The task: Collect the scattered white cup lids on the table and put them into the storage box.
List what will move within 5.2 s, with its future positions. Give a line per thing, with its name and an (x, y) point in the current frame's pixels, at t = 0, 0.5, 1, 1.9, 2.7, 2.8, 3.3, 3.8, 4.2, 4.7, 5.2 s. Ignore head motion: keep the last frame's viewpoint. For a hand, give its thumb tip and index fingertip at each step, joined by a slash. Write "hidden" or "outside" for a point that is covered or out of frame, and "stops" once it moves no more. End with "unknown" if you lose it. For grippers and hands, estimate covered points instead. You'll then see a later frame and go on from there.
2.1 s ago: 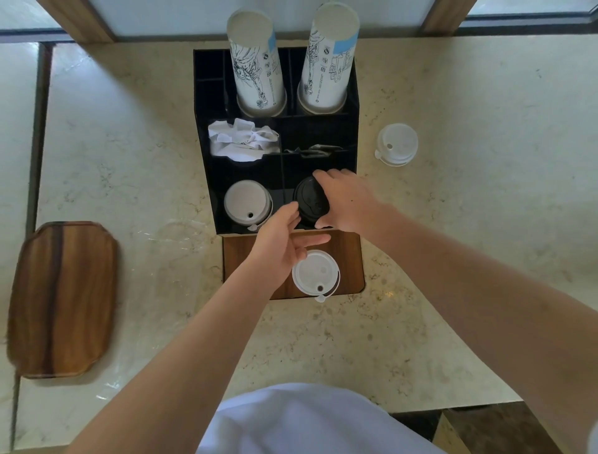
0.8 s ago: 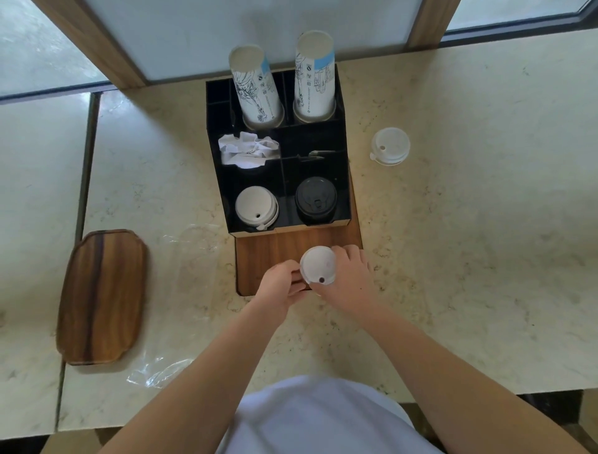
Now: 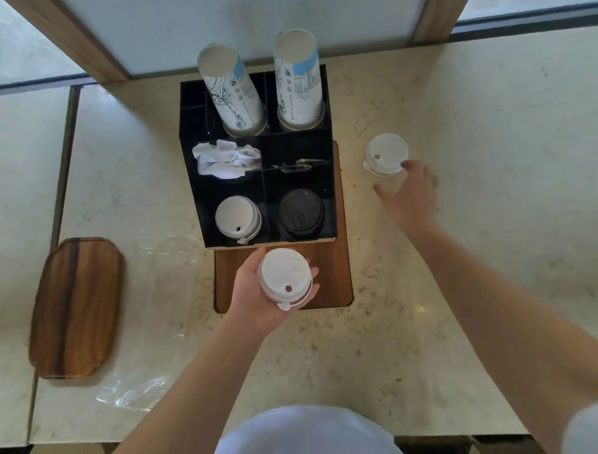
stack of white cup lids: (285, 276) (274, 277) (276, 298) (193, 344) (212, 283) (214, 257) hidden hidden hidden hidden hidden
stack of white cup lids: (386, 154) (379, 159) (299, 299) (219, 328) (234, 271) (234, 249) (225, 216) (226, 217) (230, 218) (228, 218) (237, 216)
left hand: (271, 251)/(296, 256) (263, 255)/(285, 256) (284, 264)/(309, 268) (204, 286)/(260, 292) (204, 258)/(240, 251) (192, 251)/(226, 239) (185, 237)/(183, 219) (198, 231)/(196, 209) (199, 232)/(196, 209) (196, 236)/(196, 208) (135, 297)/(132, 289)
right hand: (376, 185)/(403, 166) (361, 163)/(395, 133) (282, 332)/(304, 256) (198, 376)/(201, 296) (215, 303)/(220, 245) (219, 275)/(227, 223) (231, 234)/(218, 195) (232, 238)/(220, 195) (236, 239)/(224, 197) (235, 233)/(222, 198) (199, 267)/(200, 253)

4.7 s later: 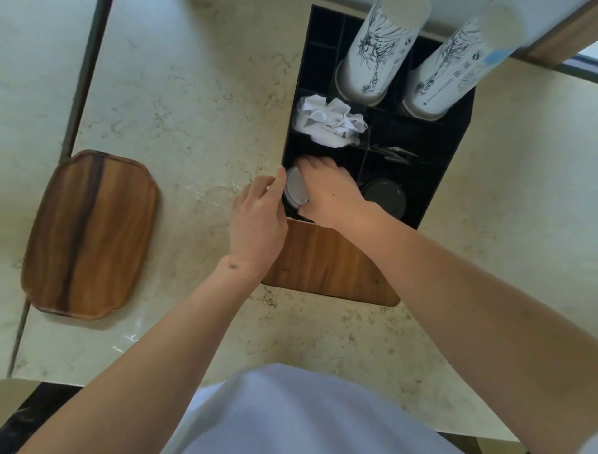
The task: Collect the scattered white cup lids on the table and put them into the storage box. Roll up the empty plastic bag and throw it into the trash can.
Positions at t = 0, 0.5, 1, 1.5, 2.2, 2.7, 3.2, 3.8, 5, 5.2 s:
clear plastic bag: (181, 267) (181, 267) (181, 267) (245, 275) (392, 316) (383, 302) (370, 295) (341, 346) (312, 339) (307, 340)
left hand: (271, 201)/(279, 168) (196, 254)/(191, 243) (177, 342)/(175, 345) (251, 385)/(242, 416) (410, 382)/(416, 380) (351, 366)/(351, 364) (323, 420)/(314, 405) (287, 349)/(274, 322) (333, 271)/(330, 272) (317, 266)/(315, 271)
right hand: (304, 206)/(299, 162) (278, 239)/(280, 223) (217, 317)/(214, 329) (254, 337)/(275, 270) (511, 383)/(487, 381) (462, 334)/(461, 339) (472, 298)/(464, 315) (395, 298)/(391, 299) (356, 286)/(363, 268) (354, 287)/(355, 285)

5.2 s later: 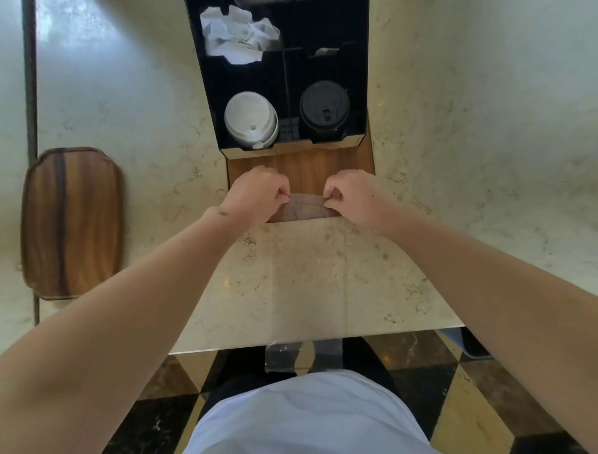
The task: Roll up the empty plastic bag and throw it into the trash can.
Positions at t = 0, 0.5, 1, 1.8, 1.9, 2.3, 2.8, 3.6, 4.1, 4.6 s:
clear plastic bag: (307, 278) (312, 282) (319, 284) (319, 284) (319, 284) (320, 283) (321, 283) (320, 288) (320, 293) (322, 297)
left hand: (284, 194)/(284, 199) (267, 205)/(274, 206) (290, 214)/(277, 212) (270, 206)/(277, 208) (267, 209)/(277, 207) (281, 206)/(280, 209) (284, 209)/(287, 209) (288, 220)/(283, 220) (279, 223)/(279, 231) (286, 234)/(280, 243)
right hand: (327, 202)/(328, 200) (338, 206)/(332, 207) (324, 214)/(329, 211) (349, 197)/(344, 200) (353, 203)/(346, 204) (338, 207)/(339, 201) (338, 206)/(341, 205) (332, 216)/(332, 214) (338, 217)/(339, 224) (338, 228)/(340, 234)

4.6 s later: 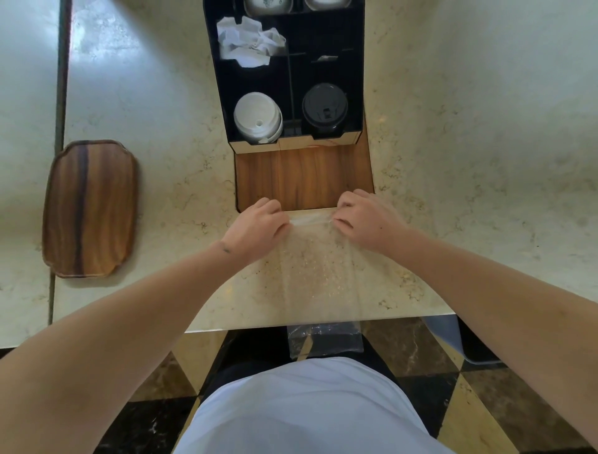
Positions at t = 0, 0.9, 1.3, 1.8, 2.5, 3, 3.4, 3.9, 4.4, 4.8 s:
left hand: (287, 221)/(281, 230) (276, 224)/(282, 229) (286, 229)/(278, 237) (282, 224)/(283, 226) (283, 228)/(282, 229) (269, 247)/(280, 248) (279, 248)/(276, 254) (281, 242)/(281, 246) (280, 254)/(279, 260) (283, 248)/(285, 249)
right hand: (335, 217)/(338, 224) (343, 217)/(342, 222) (339, 229)/(341, 233) (335, 222)/(337, 228) (333, 233)/(335, 233) (341, 242)/(338, 244) (342, 254)/(339, 252) (337, 241)/(339, 244) (336, 250)/(341, 256) (333, 253)/(332, 246)

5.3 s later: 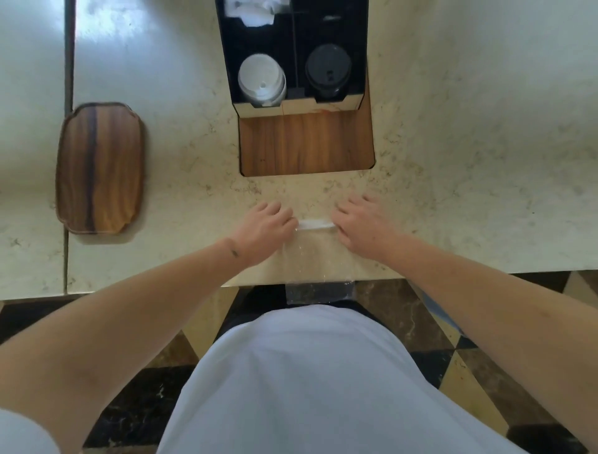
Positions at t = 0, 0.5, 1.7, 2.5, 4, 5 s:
clear plastic bag: (318, 250) (317, 247) (311, 233) (308, 235) (302, 243) (299, 251)
left hand: (274, 233)/(286, 227) (293, 222)/(293, 220) (280, 203)/(281, 205) (274, 216)/(276, 223) (284, 219)/(286, 223) (278, 236)/(280, 241)
right hand: (339, 227)/(340, 224) (335, 220)/(335, 220) (340, 206)/(337, 209) (334, 220)/(336, 224) (329, 223)/(328, 225) (340, 239)/(330, 242)

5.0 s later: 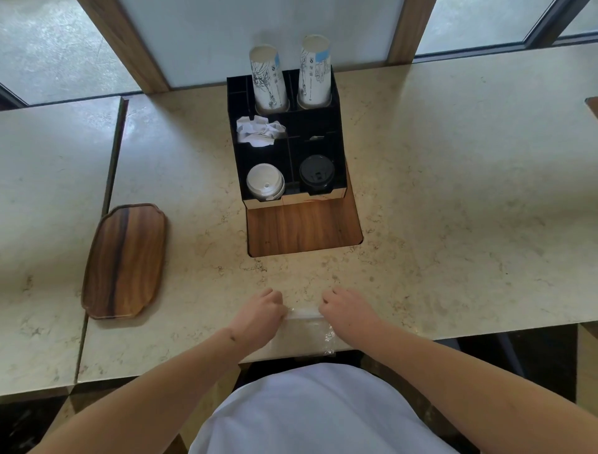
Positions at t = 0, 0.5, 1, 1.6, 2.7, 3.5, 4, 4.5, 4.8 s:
clear plastic bag: (304, 324) (305, 310) (297, 302) (301, 307) (302, 308) (304, 309) (301, 313) stops
left hand: (283, 311)/(285, 315) (279, 296)/(279, 301) (272, 293)/(273, 299) (262, 318)/(276, 311) (265, 325)/(274, 322) (282, 302)/(284, 303) (268, 322)/(271, 322) (257, 337)/(276, 313) (283, 313)/(280, 313)
right hand: (340, 310)/(331, 313) (337, 294)/(329, 296) (309, 291)/(311, 285) (336, 300)/(322, 301) (341, 305)/(333, 308) (324, 303)/(324, 303) (340, 315)/(336, 319) (343, 326)/(326, 311) (323, 315)/(327, 317)

